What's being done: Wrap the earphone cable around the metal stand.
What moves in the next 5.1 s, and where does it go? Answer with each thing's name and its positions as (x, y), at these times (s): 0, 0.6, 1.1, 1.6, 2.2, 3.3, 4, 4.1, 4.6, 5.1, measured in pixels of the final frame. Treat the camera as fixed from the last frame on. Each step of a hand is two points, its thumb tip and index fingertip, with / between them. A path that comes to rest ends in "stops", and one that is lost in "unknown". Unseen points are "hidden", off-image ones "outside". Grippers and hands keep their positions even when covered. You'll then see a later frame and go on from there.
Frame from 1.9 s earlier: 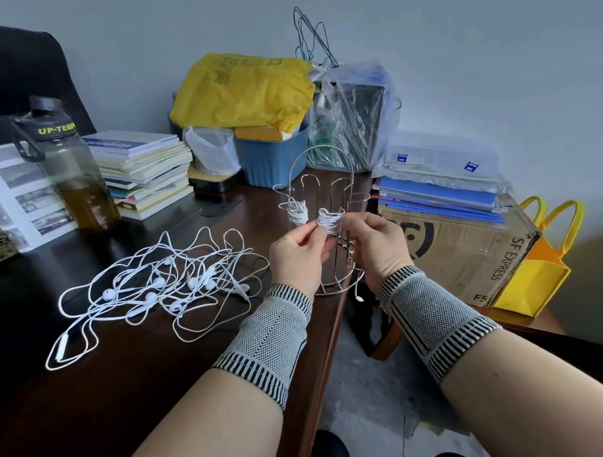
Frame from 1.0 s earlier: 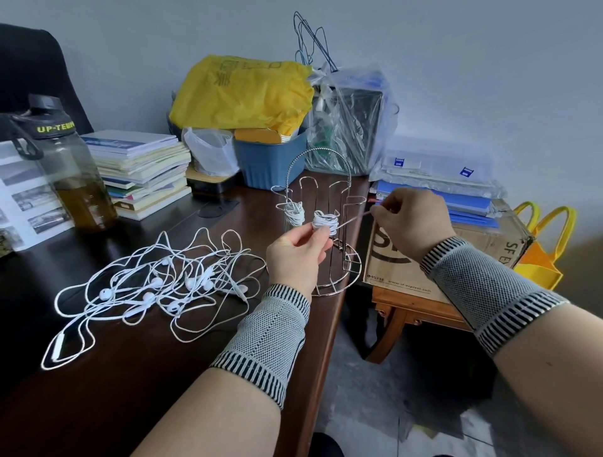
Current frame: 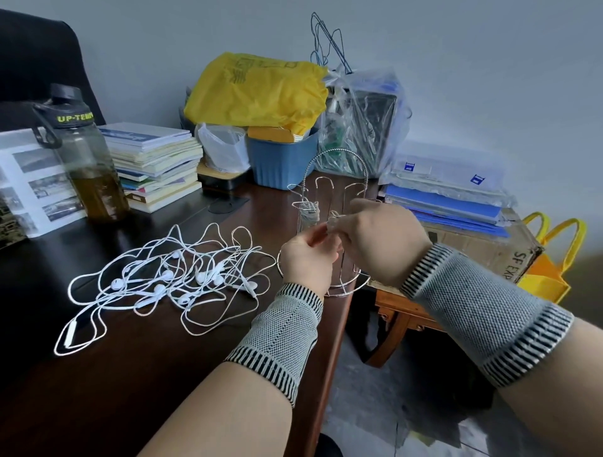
left hand: (337, 232)/(339, 228) (339, 228)/(334, 222) (340, 227)/(334, 216) (330, 222)/(338, 227) (325, 220)/(332, 223) (341, 222)/(338, 222) (337, 229)/(340, 222) (338, 230)/(338, 220) (336, 221)/(343, 233) (340, 230)/(339, 229)
right hand: (339, 229)/(331, 231) (382, 231)/(385, 240) (366, 232)/(378, 238) (360, 261)/(372, 272) (371, 238)/(378, 249) (324, 196)/(333, 199) (346, 235)/(349, 235) (347, 226)/(349, 231) (340, 240)/(344, 245) (352, 238)/(349, 238)

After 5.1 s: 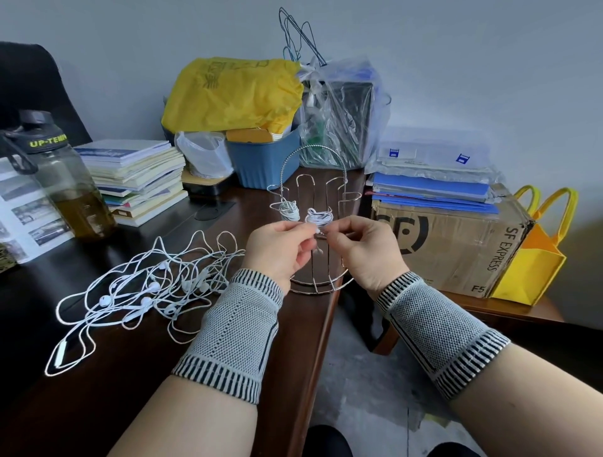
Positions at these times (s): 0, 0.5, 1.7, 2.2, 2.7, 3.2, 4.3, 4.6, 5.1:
left hand: (315, 226)/(313, 225) (308, 214)/(306, 214) (307, 223)/(309, 231) (309, 223)/(309, 229) (314, 216)/(312, 233) (301, 225)/(306, 216) (295, 216)/(300, 214) (292, 222)/(300, 215) (297, 211)/(305, 221)
right hand: (328, 232)/(324, 233) (326, 224)/(321, 216) (330, 216)/(330, 223) (329, 222)/(328, 223) (332, 225)/(328, 223) (326, 228)/(328, 222) (322, 231)/(322, 227) stops

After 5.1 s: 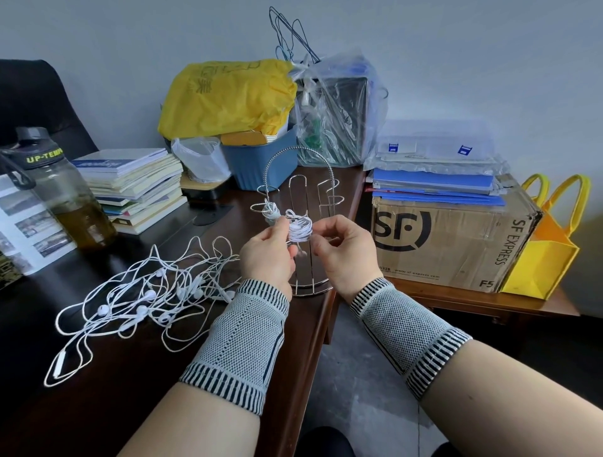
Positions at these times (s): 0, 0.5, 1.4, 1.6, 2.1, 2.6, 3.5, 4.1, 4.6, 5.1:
left hand: (285, 215)/(294, 225) (285, 215)/(297, 227) (285, 217)/(292, 222) (283, 214)/(291, 225) (274, 222)/(282, 236) (283, 226)/(280, 244) (291, 227)/(289, 236) (294, 229)/(293, 239) (298, 220)/(293, 245) (287, 223)/(298, 240)
right hand: (310, 234)/(310, 232) (309, 232)/(311, 230) (314, 228)/(311, 232) (305, 232)/(305, 236) (301, 236)/(299, 241) (303, 233)/(300, 235) (305, 232)/(304, 233) (308, 235)/(307, 232) (311, 233)/(311, 233) (321, 233)/(321, 236)

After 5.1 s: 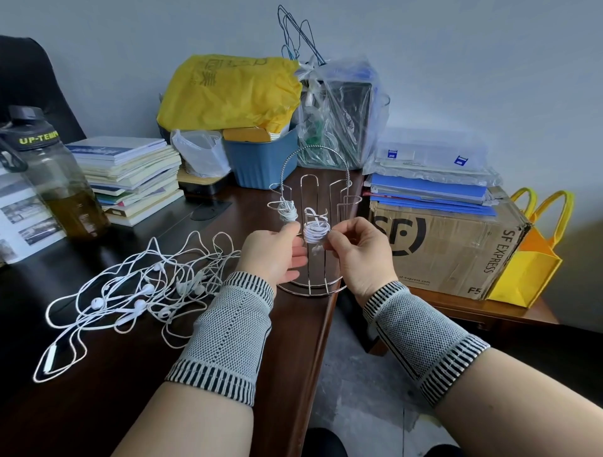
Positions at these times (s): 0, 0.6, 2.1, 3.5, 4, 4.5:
white wired earphones: (316, 228) (319, 223) (323, 224) (322, 219) (323, 220) (286, 198)
left hand: (296, 221)/(305, 239) (329, 226)/(329, 242) (315, 208)/(319, 220) (321, 234)/(328, 235) (324, 236)/(327, 240) (312, 247)/(322, 250)
right hand: (330, 233)/(330, 236) (330, 233)/(331, 239) (324, 204)/(328, 230) (315, 243)/(317, 259) (312, 250)/(317, 263) (326, 248)/(325, 252)

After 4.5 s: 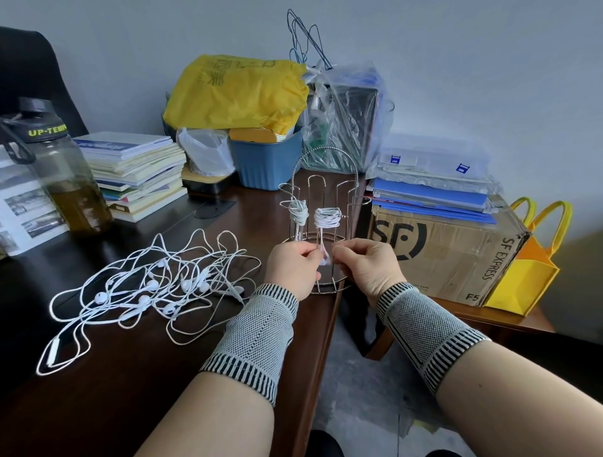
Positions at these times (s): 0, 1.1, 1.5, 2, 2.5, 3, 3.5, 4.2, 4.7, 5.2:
white wired earphones with inline remote: (234, 291) (234, 291) (234, 291) (234, 291) (234, 291) (229, 297) (232, 284) (245, 294) (241, 296) (250, 278)
left hand: (318, 248)/(328, 251) (299, 254)/(310, 247) (277, 255)/(291, 245) (267, 278)/(284, 260) (194, 249)/(206, 242) (214, 273)/(222, 276) (210, 264)/(215, 267) (245, 245)/(240, 244) (221, 259)/(226, 266) (195, 242)/(203, 230)
right hand: (331, 249)/(331, 253) (322, 272)/(324, 267) (310, 262)/(308, 265) (290, 260)/(295, 262) (257, 259)/(253, 258) (233, 287)/(231, 289) (232, 299)/(243, 293) (295, 262)/(291, 245) (285, 252)/(284, 243) (286, 275)/(294, 285)

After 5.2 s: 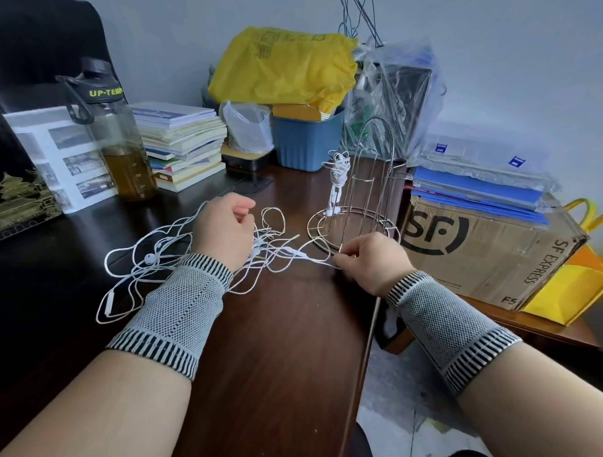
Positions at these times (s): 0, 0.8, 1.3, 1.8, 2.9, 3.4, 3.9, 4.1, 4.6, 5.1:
white wired earphones with inline remote: (296, 253) (319, 263) (337, 220) (352, 189) (324, 234) (323, 236) (324, 229) (320, 235) (358, 176) (368, 170)
left hand: (243, 212)/(251, 202) (303, 247)/(302, 257) (311, 239)/(322, 252) (312, 250)/(302, 245) (297, 195)/(307, 198) (295, 198)/(304, 201) (285, 202)/(290, 205) (283, 197)/(290, 201) (290, 212)/(293, 214) (302, 243)/(304, 232)
right hand: (331, 254)/(339, 265) (330, 269)/(343, 275) (354, 215)/(358, 228) (367, 186)/(373, 193) (333, 231)/(334, 236) (331, 241)/(338, 250) (336, 216)/(336, 224) (327, 239)/(331, 251) (361, 186)/(368, 189) (368, 182)/(377, 182)

